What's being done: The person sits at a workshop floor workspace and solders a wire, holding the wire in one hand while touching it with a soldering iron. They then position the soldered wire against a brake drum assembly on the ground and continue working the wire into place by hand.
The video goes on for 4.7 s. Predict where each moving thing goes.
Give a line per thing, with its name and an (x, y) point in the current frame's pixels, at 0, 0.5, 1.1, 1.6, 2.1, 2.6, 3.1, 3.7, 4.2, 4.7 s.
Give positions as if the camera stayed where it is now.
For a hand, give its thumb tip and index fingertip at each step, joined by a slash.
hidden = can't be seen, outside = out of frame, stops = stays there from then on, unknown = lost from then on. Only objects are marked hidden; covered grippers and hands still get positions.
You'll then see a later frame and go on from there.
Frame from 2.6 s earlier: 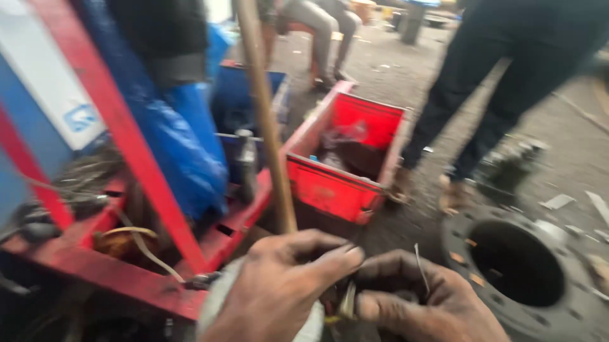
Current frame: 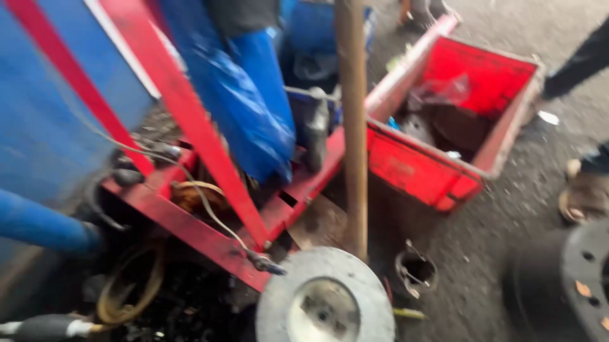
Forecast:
soldering iron with black handle and red collar: (261, 262) (261, 262) (261, 262) (265, 241) (198, 192) (59, 218) (78, 229) (81, 235) (277, 223) (369, 215)
dark cylindrical motor housing with coils and leads: (416, 271) (416, 271) (416, 271) (416, 271) (430, 260) (425, 268) (319, 308) (330, 315) stops

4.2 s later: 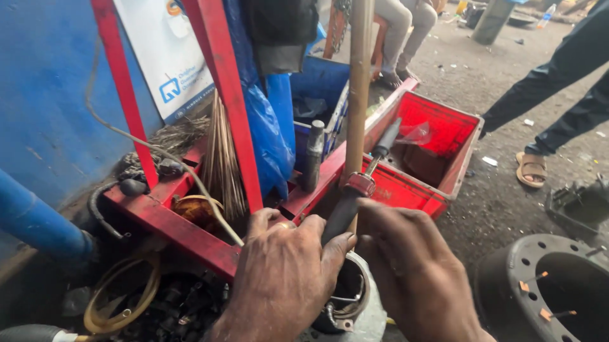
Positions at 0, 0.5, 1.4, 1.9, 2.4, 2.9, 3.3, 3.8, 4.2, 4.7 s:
soldering iron with black handle and red collar: (359, 185) (390, 194) (426, 203) (426, 220) (414, 240) (386, 242) (378, 242) (372, 240) (370, 242) (366, 243)
dark cylindrical motor housing with coils and leads: (344, 291) (344, 291) (335, 294) (327, 295) stops
left hand: (354, 242)/(324, 242) (313, 252)/(307, 227) (316, 283)/(302, 276) (308, 280)/(304, 265) (306, 326)/(310, 311) (311, 331)/(314, 305) (303, 333)/(312, 321) (305, 329)/(308, 320) stops
right hand: (367, 245)/(377, 210) (353, 254)/(340, 210) (440, 161)/(434, 159) (441, 178)/(429, 175) (416, 194)/(406, 205) (385, 200)/(385, 201) (373, 200)/(378, 202) (369, 202)/(376, 205) (365, 202)/(375, 206) (359, 203)/(372, 206)

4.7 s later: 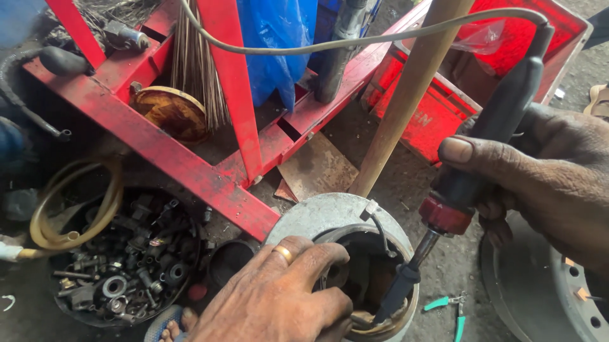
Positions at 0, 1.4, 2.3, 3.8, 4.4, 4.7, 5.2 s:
soldering iron with black handle and red collar: (445, 215) (463, 252) (466, 247) (457, 241) (451, 237) (449, 243) (446, 228)
left hand: (333, 332)/(335, 314) (337, 333)/(332, 315) (337, 327)/(333, 312) (348, 325)/(342, 304) (345, 320)/(340, 302) (345, 322)/(339, 303) (346, 325)/(339, 306)
right hand: (455, 147)/(467, 154) (479, 198)/(508, 192) (474, 194)/(503, 207) (466, 189)/(502, 169) (458, 184)/(494, 161) (454, 189)/(494, 169) (456, 177)/(472, 173)

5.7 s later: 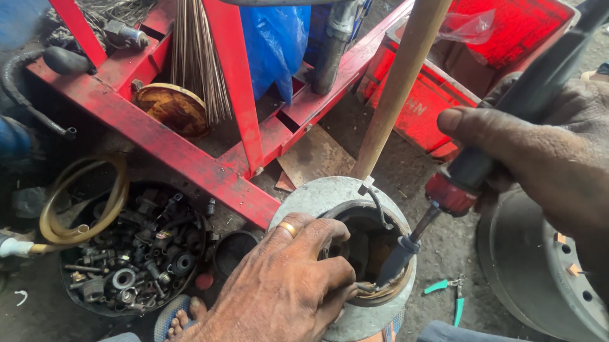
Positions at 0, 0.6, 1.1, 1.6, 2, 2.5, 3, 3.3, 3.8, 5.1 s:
soldering iron with black handle and red collar: (451, 193) (455, 193) (450, 190) (441, 189) (438, 200) (441, 211) (454, 210) (449, 205) (460, 206) (468, 207)
right hand: (451, 131)/(470, 149) (453, 122)/(463, 145) (451, 117)/(461, 128) (430, 120)/(449, 147) (422, 125)/(446, 147) (423, 147)/(460, 147) (444, 144)/(473, 171) (441, 125)/(466, 148) (457, 137)/(463, 149) (485, 140)/(492, 140)

